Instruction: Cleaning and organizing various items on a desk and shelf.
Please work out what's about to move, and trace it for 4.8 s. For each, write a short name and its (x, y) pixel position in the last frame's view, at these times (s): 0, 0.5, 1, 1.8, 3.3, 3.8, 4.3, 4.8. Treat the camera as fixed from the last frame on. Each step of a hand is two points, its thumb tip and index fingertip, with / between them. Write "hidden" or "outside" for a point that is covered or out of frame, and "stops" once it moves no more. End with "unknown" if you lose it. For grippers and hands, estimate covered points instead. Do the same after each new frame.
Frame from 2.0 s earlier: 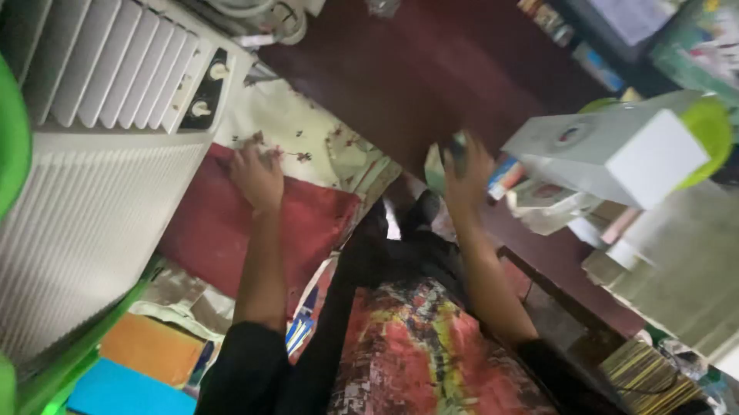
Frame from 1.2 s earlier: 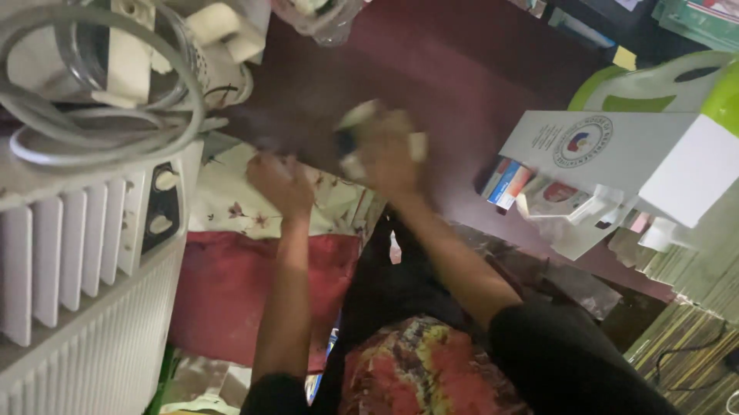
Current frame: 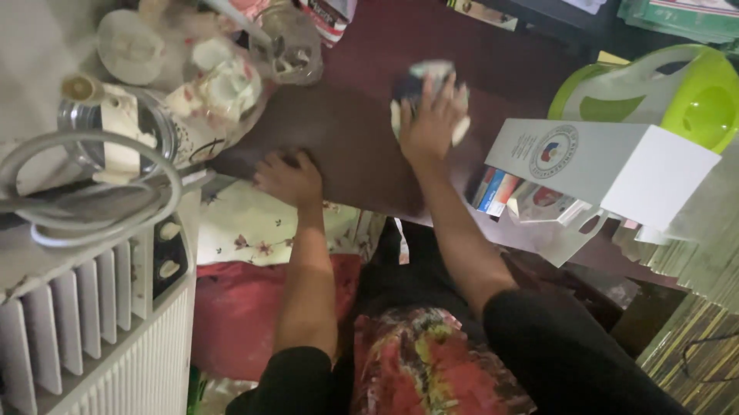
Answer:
round patchwork cleaning cloth: (428, 101) (429, 54) (419, 115) (386, 77) (367, 118) (423, 60) (409, 166) (421, 77)
right hand: (404, 102)/(431, 74) (403, 54)/(429, 17) (392, 119)/(419, 84) (356, 90)/(363, 46) (346, 132)/(344, 103) (394, 67)/(404, 60) (385, 174)/(396, 143) (391, 83)/(412, 47)

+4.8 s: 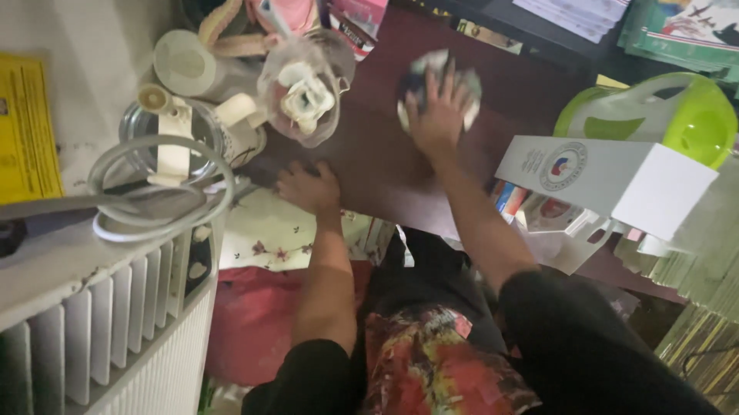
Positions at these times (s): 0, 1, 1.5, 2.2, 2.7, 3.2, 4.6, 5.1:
round patchwork cleaning cloth: (439, 92) (425, 130) (419, 128) (421, 125) (422, 124) (422, 121) (433, 328) (481, 400)
clear glass vase with wrapped flower and green sticks: (324, 67) (324, 67) (308, 57) (305, 55) (303, 55) (309, 54) (373, 270) (467, 336)
left hand: (319, 162)/(301, 167) (315, 159)/(298, 163) (346, 57)/(267, 49) (316, 33)/(287, 36) (331, 55)/(266, 49) (330, 66)/(335, 40) (464, 380)/(353, 346) outside
right hand: (409, 97)/(431, 63) (395, 138)/(413, 105) (392, 131)/(413, 98) (395, 128)/(415, 96) (395, 128)/(416, 96) (394, 125)/(414, 94) (421, 348)/(428, 248) outside/(445, 340)

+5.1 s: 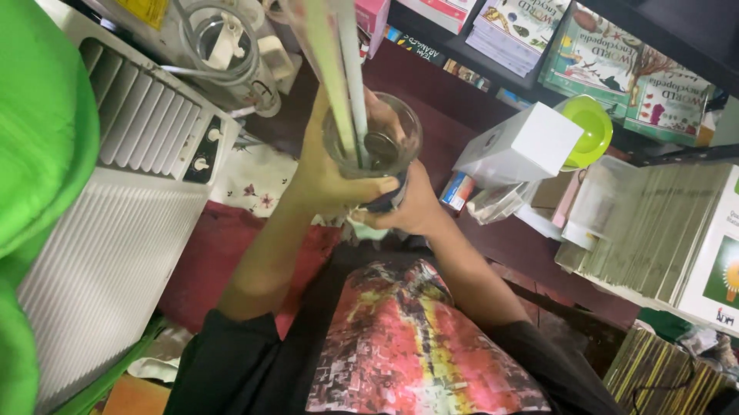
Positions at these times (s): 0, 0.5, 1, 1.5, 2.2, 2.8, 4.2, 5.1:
round patchwork cleaning cloth: (376, 211) (481, 180) (502, 179) (534, 145) (600, 39) (421, 165) (467, 116) (406, 248)
clear glass vase with wrapped flower and green sticks: (369, 141) (443, 190) (460, 208) (456, 209) (411, 193) (410, 185) (407, 176) (403, 191)
left hand: (387, 185)/(364, 86) (473, 214)/(461, 118) (490, 230)/(473, 178) (479, 235)/(467, 159) (428, 206)/(406, 166) (442, 209)/(434, 161) (438, 195)/(406, 141) (418, 220)/(398, 173)
right hand: (363, 223)/(359, 159) (477, 173)/(478, 92) (474, 177)/(470, 132) (505, 128)/(523, 46) (591, 0)/outside (404, 175)/(400, 126) (473, 111)/(481, 63) (393, 252)/(380, 206)

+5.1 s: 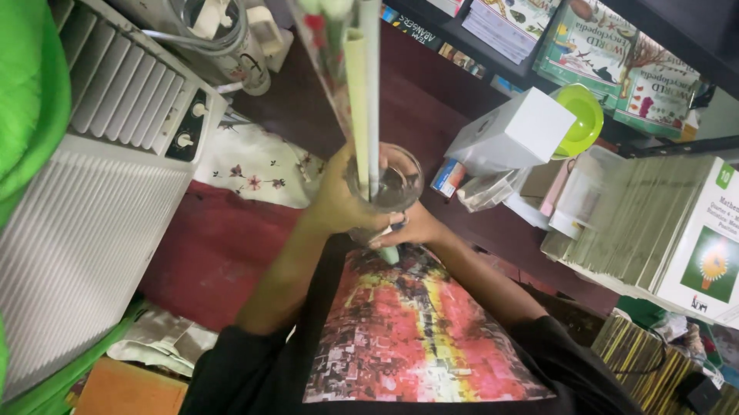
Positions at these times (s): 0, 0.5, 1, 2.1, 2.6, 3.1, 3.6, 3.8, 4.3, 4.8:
round patchwork cleaning cloth: (388, 242) (393, 219) (405, 238) (417, 233) (410, 227) (402, 224) (391, 220) (395, 217) (403, 210) (392, 234)
clear glass vase with wrapped flower and green sticks: (382, 187) (385, 159) (398, 177) (399, 198) (388, 193) (367, 189) (358, 176) (351, 186) (357, 191) (358, 193)
left hand: (397, 216)/(378, 169) (416, 181)/(381, 130) (420, 213)/(415, 145) (417, 231)/(416, 158) (408, 227)/(401, 160) (395, 216)/(377, 150) (393, 204)/(365, 143) (383, 209)/(352, 148) (385, 218)/(355, 156) (386, 220)/(366, 159)
right hand: (375, 246)/(364, 199) (367, 213)/(383, 165) (393, 233)/(401, 163) (420, 174)/(405, 156) (410, 173)/(389, 165) (405, 183)/(382, 177) (385, 168)/(369, 169) (390, 172)/(378, 178) (392, 171)/(367, 174) (395, 183)/(375, 185)

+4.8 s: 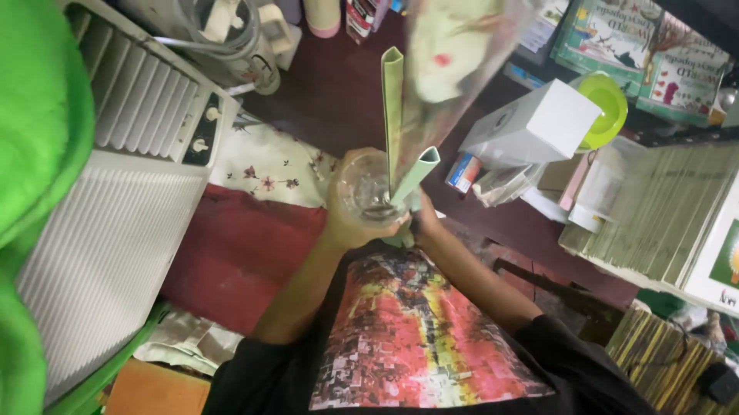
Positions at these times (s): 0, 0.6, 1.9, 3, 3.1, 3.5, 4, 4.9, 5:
round patchwork cleaning cloth: (405, 231) (407, 231) hidden (529, 200) (528, 205) (531, 204) (525, 210) (485, 232) (480, 234)
clear glass vase with wrapped flower and green sticks: (373, 191) (377, 193) (395, 205) (394, 199) (392, 198) (395, 195) (391, 194) (393, 187) (399, 161)
left hand: (402, 218)/(380, 156) (404, 221)/(381, 159) (423, 232)/(398, 170) (423, 223)/(405, 169) (421, 223)/(402, 170) (425, 217)/(408, 165) (425, 216)/(404, 164) (420, 180)/(403, 142) (418, 162)/(406, 132)
right hand: (407, 179)/(387, 181) (400, 186)/(384, 187) (424, 195)/(415, 192) (534, 188)/(541, 166) (526, 196)/(532, 166) (529, 193)/(529, 171) (543, 188)/(559, 184) (407, 207)/(392, 201) (418, 199)/(403, 195)

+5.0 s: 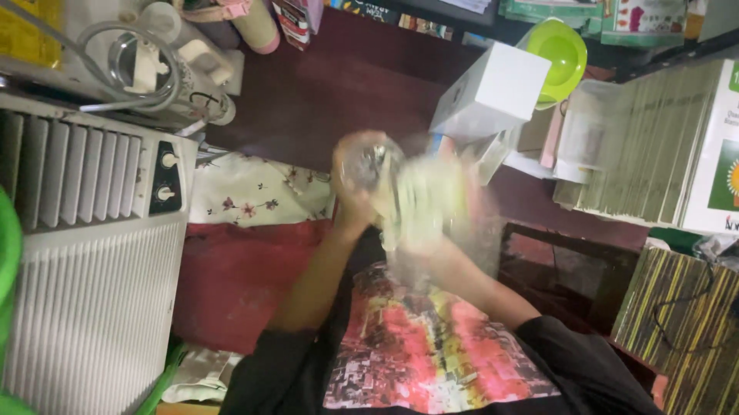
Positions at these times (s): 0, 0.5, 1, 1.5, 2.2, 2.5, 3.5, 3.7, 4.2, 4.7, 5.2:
round patchwork cleaning cloth: (474, 218) (455, 234) (493, 230) (490, 225) (418, 187) (373, 150) (353, 63) (311, 113) (245, 143) (332, 62) (331, 136)
clear glass vase with wrapped flower and green sticks: (372, 167) (429, 53) (476, 46) (485, 50) (471, 59) stops
left hand: (386, 169)/(366, 141) (455, 69)/(439, 25) (505, 60)/(500, 18) (509, 68)/(505, 20) (330, 137)/(322, 129) (287, 185)/(283, 181) (274, 196)/(280, 214) stops
right hand: (404, 196)/(388, 196) (462, 213)/(442, 216) (500, 206)/(478, 212) (493, 203)/(477, 207) (418, 195)/(419, 174) (375, 165)/(387, 136) (342, 65)/(353, 37) (302, 127)/(304, 94) (239, 168)/(221, 140) (314, 77)/(316, 46) (321, 157)/(315, 131)

